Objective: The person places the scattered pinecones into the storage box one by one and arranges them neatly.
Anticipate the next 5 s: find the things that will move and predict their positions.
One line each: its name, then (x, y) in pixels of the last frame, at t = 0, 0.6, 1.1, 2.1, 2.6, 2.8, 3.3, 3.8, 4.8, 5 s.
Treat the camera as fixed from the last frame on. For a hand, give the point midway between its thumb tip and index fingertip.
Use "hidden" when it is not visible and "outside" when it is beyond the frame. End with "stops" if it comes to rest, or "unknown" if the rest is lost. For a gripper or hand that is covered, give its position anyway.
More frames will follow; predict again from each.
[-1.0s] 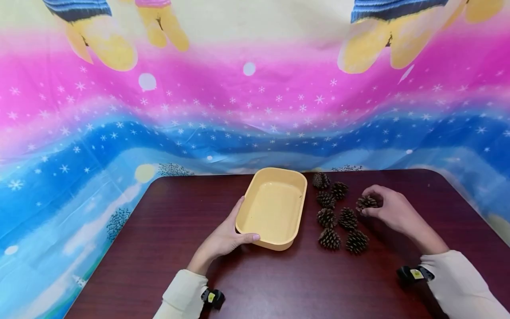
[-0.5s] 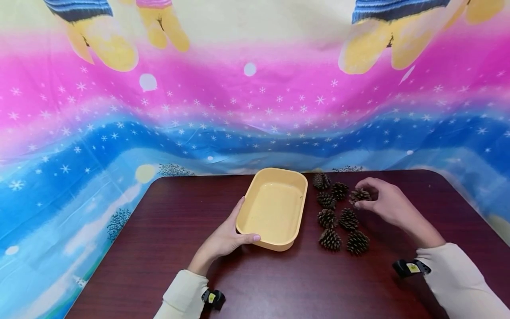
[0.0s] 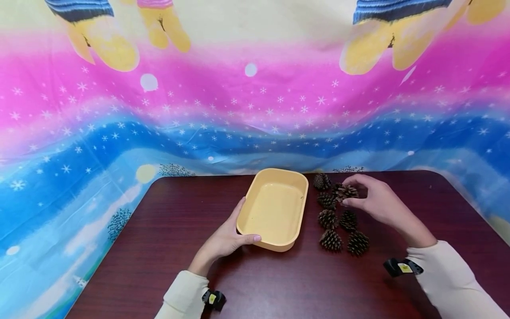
brown pinecone: (347, 195) (320, 194) (301, 198) (269, 211) (260, 214) (257, 216) (254, 219) (252, 221) stops
right hand: (344, 194) (319, 192) (300, 198) (270, 211) (261, 215) (258, 217) (255, 220) (254, 222) stops

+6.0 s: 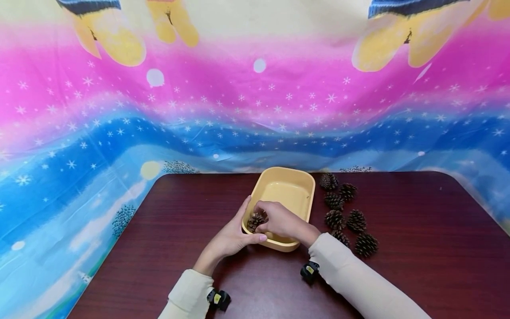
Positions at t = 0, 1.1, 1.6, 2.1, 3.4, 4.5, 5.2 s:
right hand: (258, 225) (257, 225) (256, 223) (264, 214) (306, 202) (346, 202) (356, 206)

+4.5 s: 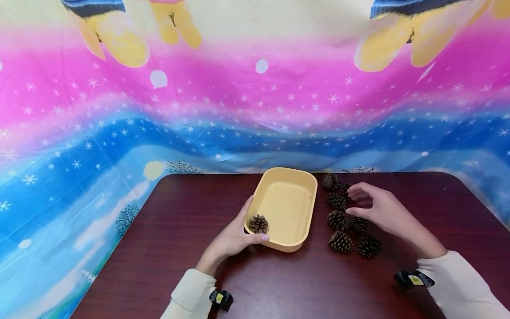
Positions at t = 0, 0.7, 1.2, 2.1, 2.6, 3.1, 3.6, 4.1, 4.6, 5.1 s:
right hand: (348, 202) (359, 207) (359, 209) (358, 213) (358, 216) (359, 218) (359, 219) (359, 219) (359, 218) (359, 213)

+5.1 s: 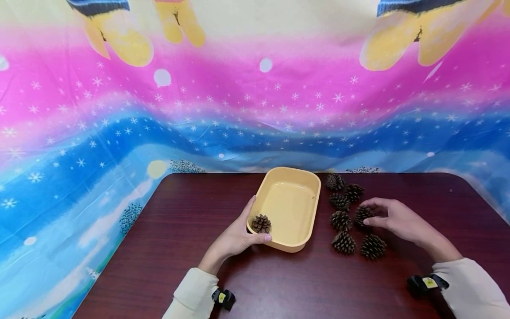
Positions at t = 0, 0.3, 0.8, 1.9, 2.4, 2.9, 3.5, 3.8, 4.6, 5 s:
brown pinecone: (363, 216) (364, 214) (363, 212) (352, 206) (342, 200) (323, 195) (305, 191) (297, 191) (282, 197) (276, 199)
right hand: (363, 214) (363, 212) (362, 209) (352, 203) (340, 198) (324, 192) (306, 189) (298, 189) (283, 195) (278, 196)

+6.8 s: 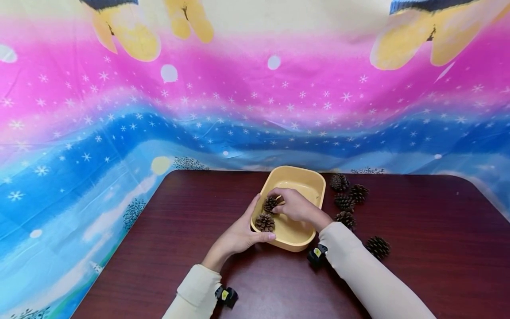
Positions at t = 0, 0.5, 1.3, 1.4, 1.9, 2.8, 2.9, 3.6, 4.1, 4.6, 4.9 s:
right hand: (272, 205) (272, 205) (272, 206) (272, 206) (271, 203) (271, 202) (271, 202) (274, 199) (284, 199) (299, 198) (312, 199)

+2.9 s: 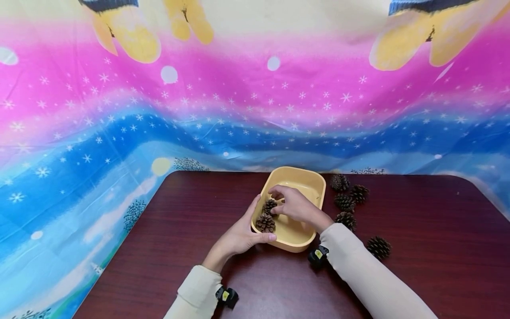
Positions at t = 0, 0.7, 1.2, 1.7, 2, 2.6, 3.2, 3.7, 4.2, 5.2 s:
right hand: (272, 203) (274, 200) (284, 199) (299, 199) (312, 200) (334, 202) (355, 212) (364, 223) (369, 237) (378, 251)

